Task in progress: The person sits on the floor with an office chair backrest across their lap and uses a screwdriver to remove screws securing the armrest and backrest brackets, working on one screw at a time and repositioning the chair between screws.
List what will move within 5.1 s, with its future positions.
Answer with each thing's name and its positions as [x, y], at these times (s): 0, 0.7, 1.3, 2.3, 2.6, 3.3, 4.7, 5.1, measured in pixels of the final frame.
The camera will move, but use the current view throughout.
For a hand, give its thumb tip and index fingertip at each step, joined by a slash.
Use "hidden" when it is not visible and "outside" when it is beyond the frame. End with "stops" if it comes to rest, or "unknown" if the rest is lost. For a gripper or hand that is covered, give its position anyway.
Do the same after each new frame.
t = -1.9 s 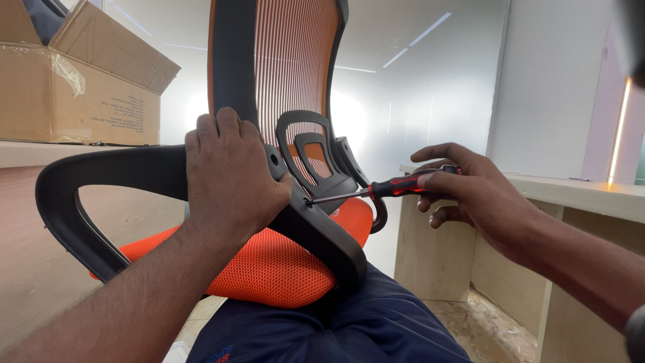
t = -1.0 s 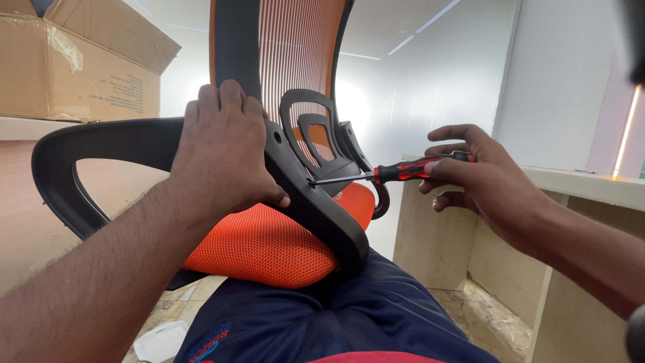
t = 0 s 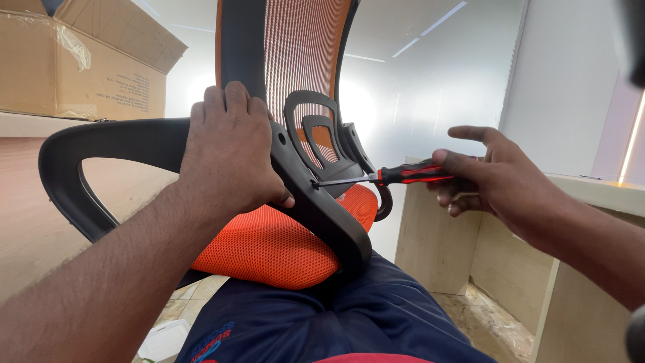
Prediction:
right hand: [448, 160]/[461, 146] [435, 179]/[424, 180] [443, 180]/[423, 174] [432, 152]/[428, 181] [428, 167]/[433, 159] [437, 156]/[434, 161] [427, 171]/[426, 162] [420, 178]/[420, 172]

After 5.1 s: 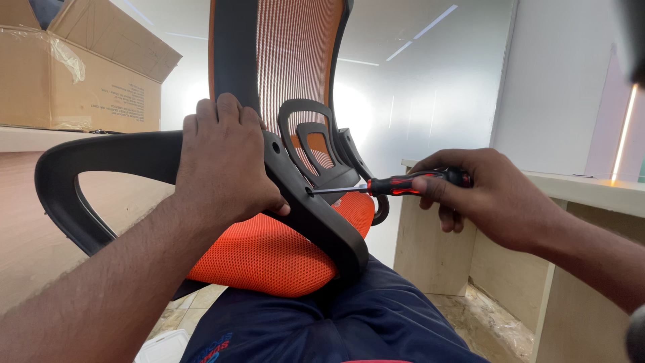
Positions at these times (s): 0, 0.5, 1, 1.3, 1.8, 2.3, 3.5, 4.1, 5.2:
red and black screwdriver: [387, 187] [386, 198] [386, 196] [388, 208] [388, 198] [388, 205] [385, 203] [386, 207] [385, 209]
left hand: [284, 211]/[237, 128] [281, 208]/[236, 130] [285, 209]/[241, 131] [290, 212]/[251, 132] stops
right hand: [412, 185]/[412, 179] [412, 174]/[414, 211] [396, 217]/[390, 193] [391, 196]/[398, 224] [403, 218]/[401, 194] [406, 215]/[404, 205] [397, 208]/[392, 201] [392, 223]/[398, 209] [389, 223]/[394, 204]

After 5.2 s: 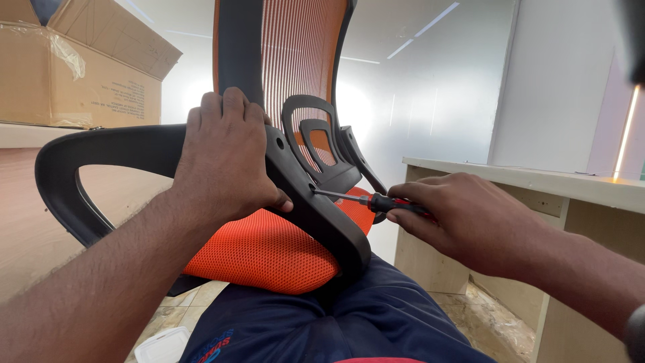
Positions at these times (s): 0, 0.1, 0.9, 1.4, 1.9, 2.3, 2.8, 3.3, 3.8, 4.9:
red and black screwdriver: [386, 204] [386, 202] [389, 206] [388, 206] [388, 209] [387, 209] [386, 201] [385, 204] [386, 202] [414, 199]
left hand: [291, 210]/[246, 124] [290, 209]/[245, 127] [288, 210]/[245, 124] [290, 211]/[248, 124] [290, 210]/[245, 125] [288, 210]/[245, 127] [288, 210]/[244, 125] [285, 205]/[243, 123] [287, 205]/[245, 121] [236, 106]/[252, 102]
right hand: [390, 218]/[395, 199] [387, 208]/[388, 198] [393, 224]/[396, 198] [399, 215]/[411, 218] [388, 226]/[397, 211] [396, 204]/[397, 228] [401, 224]/[401, 196] [392, 200]/[398, 219] [392, 222]/[398, 194] [413, 208]/[427, 222]

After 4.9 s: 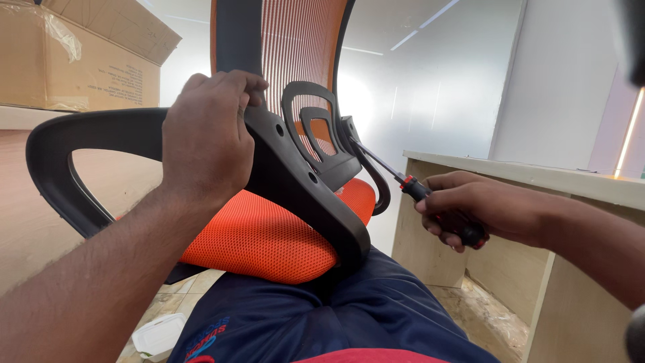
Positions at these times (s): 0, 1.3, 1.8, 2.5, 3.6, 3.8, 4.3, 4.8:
orange and black mesh office chair: [279, 146] [281, 145] [277, 147] [312, 155] [319, 156] [316, 153] [311, 155] [310, 158]
red and black screwdriver: [418, 192] [352, 144] [356, 176] [366, 179] [332, 175] [363, 159] [386, 178] [387, 168]
left hand: [240, 93]/[257, 90] [266, 111]/[209, 29] [270, 138]/[212, 111] [256, 127]/[254, 82] [277, 180]/[231, 157] [235, 166]/[206, 150] [215, 169]/[211, 170] [215, 167]/[132, 127]
right hand: [417, 201]/[431, 215] [330, 144]/[325, 157] [340, 177]/[336, 197] [352, 182]/[344, 197] [320, 178]/[314, 195] [349, 166]/[339, 185] [373, 185]/[384, 187] [371, 178]/[369, 183]

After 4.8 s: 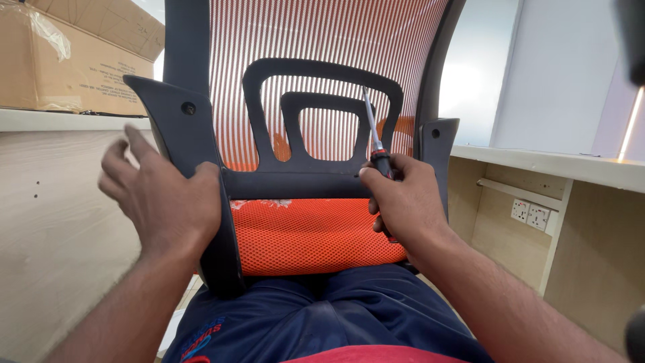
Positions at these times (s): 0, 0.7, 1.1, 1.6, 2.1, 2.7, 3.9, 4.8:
red and black screwdriver: [381, 161] [334, 161] [453, 172] [493, 214] [497, 213] [497, 212] [503, 165] [496, 174]
left hand: [204, 162]/[116, 120] [319, 169]/[322, 170] [304, 158]/[304, 155] [299, 165]/[293, 170] stops
right hand: [364, 172]/[364, 177] [324, 184]/[330, 185] [461, 158]/[432, 177] [508, 216]/[498, 223] [512, 216]/[500, 219] [517, 205]/[513, 230] [515, 165]/[523, 138] [523, 175]/[530, 176]

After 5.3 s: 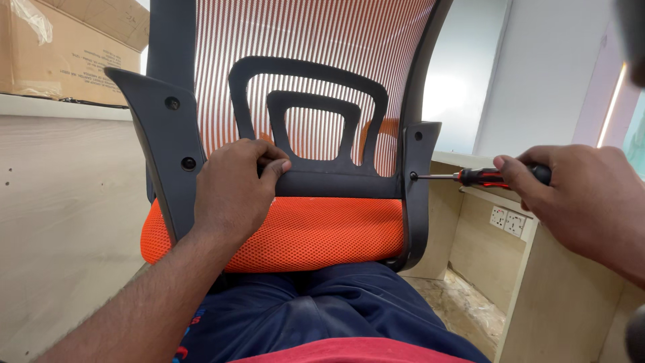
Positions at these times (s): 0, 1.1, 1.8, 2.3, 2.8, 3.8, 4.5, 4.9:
red and black screwdriver: [479, 176] [479, 192] [481, 204] [480, 199] [481, 199] [480, 192] [477, 189] [479, 186]
right hand: [508, 175]/[527, 194] [506, 219]/[496, 194] [501, 229]/[512, 211] [498, 221]/[515, 202] [501, 222]/[517, 203] [498, 202]/[515, 192] [480, 208]/[498, 191] [505, 192]/[513, 195]

